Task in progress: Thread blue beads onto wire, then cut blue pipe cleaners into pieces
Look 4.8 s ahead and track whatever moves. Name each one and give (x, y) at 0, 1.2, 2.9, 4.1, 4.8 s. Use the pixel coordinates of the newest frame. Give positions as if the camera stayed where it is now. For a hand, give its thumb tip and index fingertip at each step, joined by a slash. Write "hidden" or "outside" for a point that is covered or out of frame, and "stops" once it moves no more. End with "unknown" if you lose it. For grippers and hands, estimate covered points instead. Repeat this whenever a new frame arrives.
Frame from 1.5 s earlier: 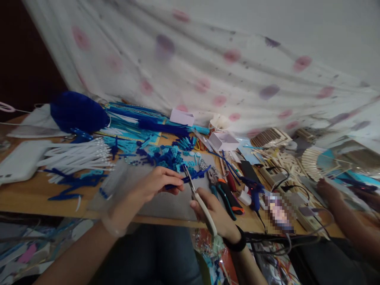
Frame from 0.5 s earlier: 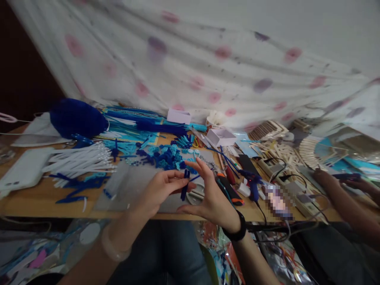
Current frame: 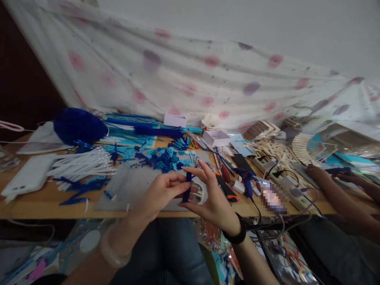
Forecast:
bunch of short blue pipe cleaner pieces: (187, 187) (168, 175) (160, 184) stops
left hand: (195, 183)/(192, 184) (175, 172)/(173, 172) (162, 186)/(160, 184) (162, 188)/(158, 185) (160, 187)/(157, 184)
right hand: (181, 205)/(198, 160) (195, 179)/(190, 178) (210, 190)/(206, 185) (303, 192)/(301, 185) (290, 199)/(276, 194)

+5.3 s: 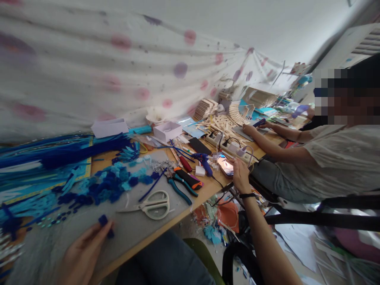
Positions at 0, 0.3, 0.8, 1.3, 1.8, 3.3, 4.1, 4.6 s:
bunch of short blue pipe cleaner pieces: (106, 226) (106, 226) (105, 226) (102, 229) (103, 228) (113, 228) (119, 233) (122, 230)
dark blue pipe cleaner: (152, 187) (152, 187) (152, 187) (148, 194) (149, 195) (124, 187) (124, 189) (130, 188)
left hand: (107, 227)/(103, 224) (107, 226)/(104, 224) (109, 224)/(104, 224) (108, 229)/(103, 225) (106, 228)/(105, 225) (117, 228)/(124, 219) (123, 230)/(132, 223) (131, 230)/(137, 223)
right hand: (236, 162)/(228, 161) (236, 161)/(231, 160) (170, 192)/(164, 185) (152, 190)/(153, 189) (158, 185)/(158, 181) (112, 209)/(132, 193) (108, 220)/(116, 206) (104, 230)/(114, 210)

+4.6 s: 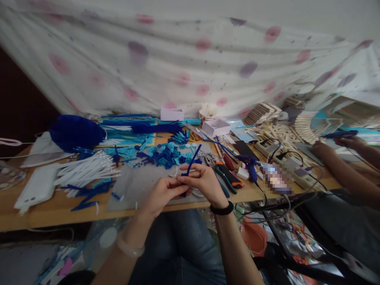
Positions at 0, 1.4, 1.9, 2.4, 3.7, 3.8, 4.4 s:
white-handled scissors: (198, 192) (192, 175) (187, 174) (187, 172) (185, 178) (185, 178) (193, 185)
bunch of short blue pipe cleaner pieces: (184, 185) (163, 173) (165, 176) (167, 176) (164, 178) (164, 178) (163, 173)
dark blue pipe cleaner: (193, 160) (175, 153) (184, 160) (186, 161) (166, 172) stops
left hand: (193, 187)/(192, 187) (169, 169)/(171, 173) (173, 174)/(172, 179) (174, 175)/(174, 179) (170, 178)/(170, 182) (170, 178)/(169, 182) (165, 169)/(167, 167)
right hand: (178, 178)/(179, 170) (192, 188)/(190, 181) (188, 180)/(188, 182) (186, 178)/(188, 183) (178, 181)/(188, 189) (178, 180)/(187, 188) (184, 187)/(182, 164)

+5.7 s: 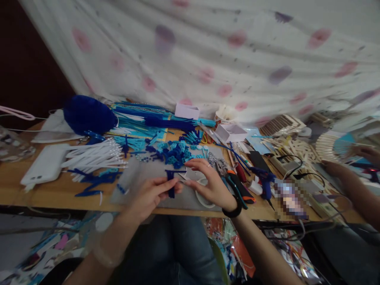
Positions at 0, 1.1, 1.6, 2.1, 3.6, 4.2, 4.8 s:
white-handled scissors: (199, 188) (199, 188) (199, 188) (199, 188) (216, 189) (211, 189) (211, 191)
bunch of short blue pipe cleaner pieces: (171, 184) (180, 194) (194, 204) (184, 187) (182, 175) (188, 177) (187, 179)
dark blue pipe cleaner: (176, 171) (183, 181) (195, 190) (186, 175) (185, 166) (192, 171) (193, 173)
left hand: (184, 180)/(184, 183) (194, 191)/(192, 193) (208, 206)/(204, 205) (195, 187)/(193, 187) (191, 175)/(188, 176) (196, 182)/(192, 181) (194, 183)/(192, 184)
right hand: (182, 190)/(184, 163) (192, 186)/(192, 188) (205, 190)/(202, 189) (206, 178)/(205, 176) (205, 200)/(213, 184) (202, 196)/(212, 186) (202, 195)/(214, 189)

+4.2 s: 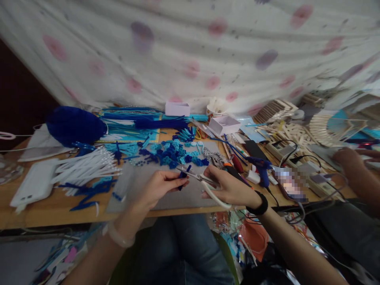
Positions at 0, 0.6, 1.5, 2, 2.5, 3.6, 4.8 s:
white-handled scissors: (208, 187) (208, 189) (200, 180) (203, 183) stops
bunch of short blue pipe cleaner pieces: (182, 178) (182, 179) (172, 176) (184, 186) (195, 197) (152, 180) (161, 173)
dark blue pipe cleaner: hidden hidden hidden hidden hidden (238, 150) (210, 154)
left hand: (190, 182)/(188, 181) (189, 183)/(189, 184) (180, 176)/(179, 177) (193, 184)/(191, 185) (206, 195)/(202, 196) (161, 180)/(159, 183) (167, 170)/(168, 173)
right hand: (199, 195)/(209, 183) (198, 194)/(210, 186) (199, 185)/(205, 183) (186, 223)/(193, 164) (190, 227)/(196, 169) (244, 150)/(244, 147) (213, 157)/(215, 160)

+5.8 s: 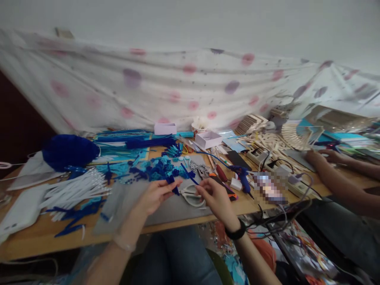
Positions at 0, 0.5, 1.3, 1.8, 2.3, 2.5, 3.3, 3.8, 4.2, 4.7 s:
bunch of short blue pipe cleaner pieces: (172, 185) (160, 174) (163, 181) (166, 185) (161, 188) (162, 191) (158, 191) (158, 192) (164, 190) (143, 190)
dark blue pipe cleaner: (191, 177) (178, 189) (179, 196) (180, 201) (177, 202) (178, 201) (175, 206) (180, 210) (173, 197) (176, 197)
left hand: (181, 184)/(180, 182) (166, 172)/(165, 173) unknown
right hand: (197, 186)/(199, 190) (194, 202)/(195, 208) (200, 200)/(194, 192) (192, 212)/(186, 221) (190, 217)/(191, 229) (189, 216)/(190, 230) (188, 216)/(186, 224) (179, 214)/(178, 209) (169, 196)/(167, 204) (169, 191)/(168, 199)

